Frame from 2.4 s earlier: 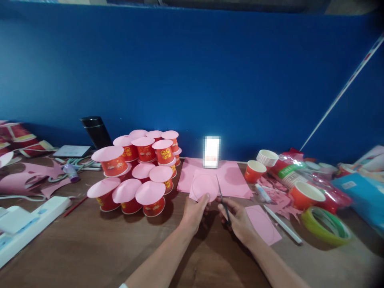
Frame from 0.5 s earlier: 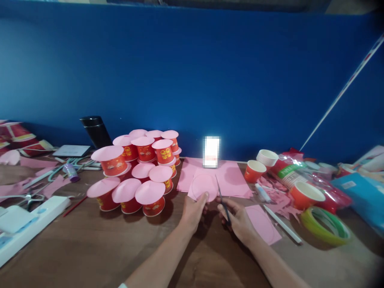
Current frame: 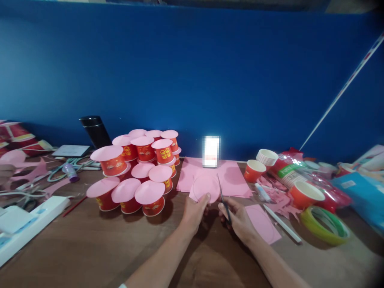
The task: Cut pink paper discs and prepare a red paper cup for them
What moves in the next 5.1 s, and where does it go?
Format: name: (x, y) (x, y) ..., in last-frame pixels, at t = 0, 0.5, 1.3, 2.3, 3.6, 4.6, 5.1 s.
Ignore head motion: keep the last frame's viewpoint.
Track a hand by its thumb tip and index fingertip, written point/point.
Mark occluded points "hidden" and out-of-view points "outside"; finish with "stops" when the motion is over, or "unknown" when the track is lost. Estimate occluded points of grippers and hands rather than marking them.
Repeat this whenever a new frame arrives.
left hand: (210, 194)/(210, 200) (211, 194)/(209, 200) (209, 193)/(209, 201) (209, 192)/(208, 199) (209, 192)/(206, 198) (210, 192)/(206, 191) (209, 192)/(206, 192)

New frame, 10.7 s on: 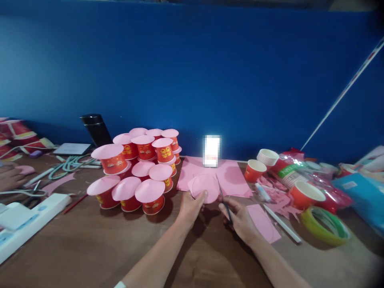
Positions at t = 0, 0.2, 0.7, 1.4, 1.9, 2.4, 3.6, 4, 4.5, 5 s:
black-handled scissors: (224, 201) (224, 201) (223, 201) (224, 202) (225, 201) (224, 200) (226, 199) (227, 218) (230, 228) (218, 218)
pink paper with traced circle: (205, 187) (204, 187) (203, 186) (204, 187) (207, 189) (207, 188) (192, 179) stops
left hand: (209, 190)/(205, 197) (208, 190)/(205, 198) (206, 189)/(203, 198) (207, 190)/(205, 195) (213, 193)/(210, 196) (214, 193)/(210, 197) (196, 186)/(197, 192) (197, 187)/(198, 193) (194, 186)/(196, 191) (195, 186)/(195, 189)
right hand: (220, 205)/(216, 200) (219, 205)/(216, 201) (219, 204)/(216, 200) (219, 205)/(216, 201) (219, 204)/(217, 201) (219, 202)/(217, 201) (221, 207)/(226, 196) (230, 239)/(225, 216) (250, 235)/(232, 223) (229, 214)/(218, 213)

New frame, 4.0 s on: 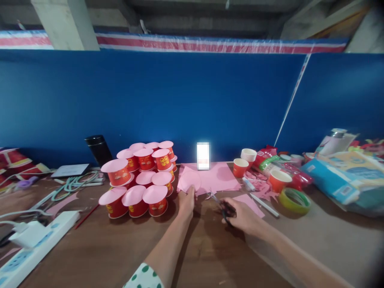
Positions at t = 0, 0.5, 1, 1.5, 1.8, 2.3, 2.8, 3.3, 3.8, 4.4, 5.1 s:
black-handled scissors: (221, 206) (224, 213) (214, 209) (213, 206) (219, 210) (224, 213) (222, 204) (217, 185) stops
pink paper with traced circle: (190, 181) (188, 180) (189, 181) (188, 180) (189, 180) (189, 181) (189, 181) (193, 180) (196, 179) (200, 184) (199, 182)
thin pink paper offcut: (211, 194) (211, 194) (211, 194) (215, 194) (222, 195) (225, 199) hidden hidden hidden hidden hidden
left hand: (194, 185)/(196, 191) (192, 185)/(194, 189) (193, 185)/(193, 188) (193, 184)/(193, 188) (193, 185)/(194, 189) (193, 185)/(195, 190) (194, 185)/(195, 191) (197, 186)/(195, 190) (200, 186)/(198, 189) (199, 187)/(196, 187) (202, 186)/(197, 186)
right hand: (225, 221)/(219, 204) (239, 215)/(225, 209) (222, 203)/(214, 205) (225, 205)/(215, 203) (231, 208)/(220, 206) (238, 211)/(227, 209) (235, 209)/(221, 202) (214, 190)/(214, 182) (216, 193)/(216, 184) stops

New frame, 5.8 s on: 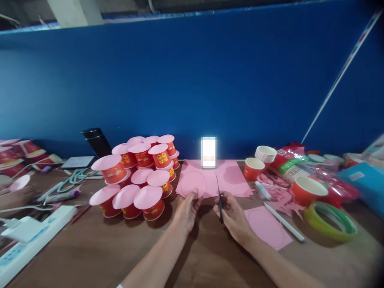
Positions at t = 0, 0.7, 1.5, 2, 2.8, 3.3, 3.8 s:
pink paper with traced circle: (193, 185) (201, 187) (201, 187) (200, 188) (202, 188) stops
left hand: (197, 190)/(193, 190) (203, 191)/(200, 192) (203, 191)/(201, 192) (202, 190)/(200, 191) (204, 191)/(202, 192) stops

